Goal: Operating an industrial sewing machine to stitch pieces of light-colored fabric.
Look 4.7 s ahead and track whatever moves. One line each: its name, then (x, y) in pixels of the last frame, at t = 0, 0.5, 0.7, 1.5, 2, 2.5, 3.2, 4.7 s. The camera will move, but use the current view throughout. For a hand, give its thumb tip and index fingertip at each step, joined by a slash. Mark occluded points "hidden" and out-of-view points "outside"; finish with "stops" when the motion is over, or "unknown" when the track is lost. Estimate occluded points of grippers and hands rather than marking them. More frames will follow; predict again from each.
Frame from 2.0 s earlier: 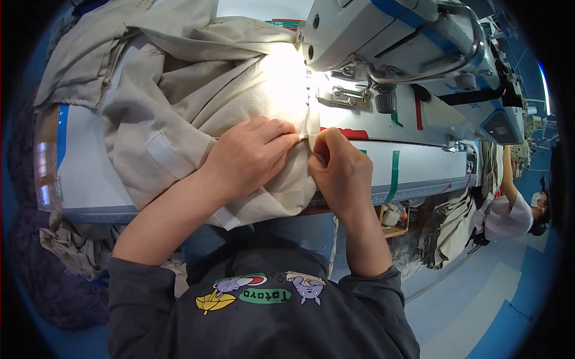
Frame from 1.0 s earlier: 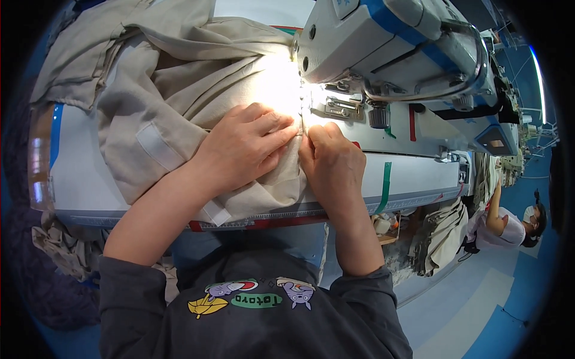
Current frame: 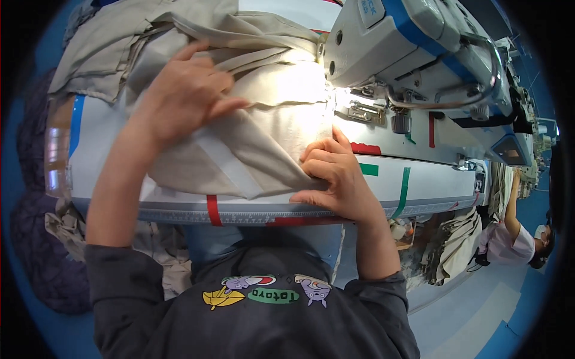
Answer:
beige garment: (247, 108) (261, 148) (255, 155) (261, 182) (256, 161) (259, 148) (264, 127) (258, 134)
left hand: (227, 91)/(224, 76) (249, 183)/(269, 147) (235, 188)/(265, 158) (263, 202)/(281, 161) (231, 166)/(253, 131) (244, 143)/(261, 106) (263, 104)/(272, 71) (240, 148)/(256, 109)
right hand: (296, 194)/(304, 175) (307, 251)/(304, 248) (307, 265)/(320, 256) (312, 266)/(315, 271) (308, 226)/(299, 227) (319, 222)/(321, 228) (327, 198)/(324, 202) (307, 235)/(305, 237)

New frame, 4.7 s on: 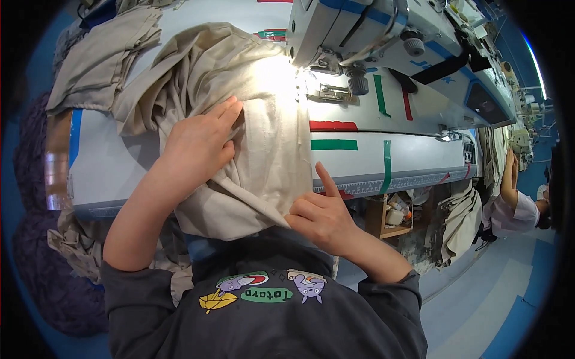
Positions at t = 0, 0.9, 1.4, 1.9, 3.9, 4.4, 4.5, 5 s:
beige garment: (238, 126) (234, 108) (226, 101) (225, 127) (210, 100) (204, 96) (210, 108) (211, 103)
metal swing-arm sewing guide: (317, 93) (317, 93) (317, 93) (317, 93) hidden (322, 132) (327, 130) (344, 122)
left hand: (224, 141)/(235, 104) (236, 91)/(237, 61) (238, 218)/(226, 209) (246, 137)/(255, 104) (285, 158)/(291, 107) (265, 160)/(271, 108) (279, 168)/(287, 121) (278, 140)/(299, 117)
right hand: (297, 218)/(295, 220) (299, 170)/(296, 170) (291, 184)/(288, 176) (303, 211)/(294, 209) (336, 126)/(318, 110) (336, 126)/(326, 114) (333, 149)/(323, 137) (304, 183)/(294, 174)

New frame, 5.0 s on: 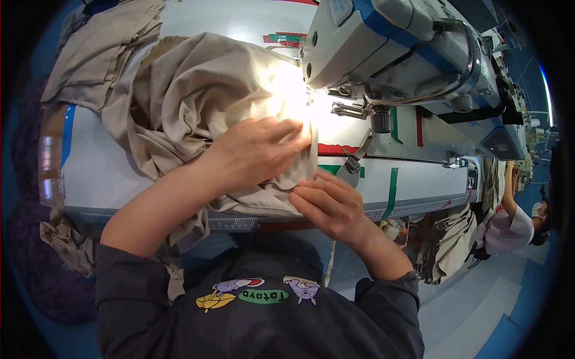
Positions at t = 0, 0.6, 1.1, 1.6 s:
beige garment: (211, 112) (217, 103) (215, 98) (212, 90)
left hand: (282, 158)/(307, 135) (283, 148)/(309, 126) (288, 157)/(315, 133) (285, 144)/(311, 126)
right hand: (305, 206)/(296, 198) (306, 199)/(295, 186) (308, 186)/(297, 172) (306, 164)/(296, 153)

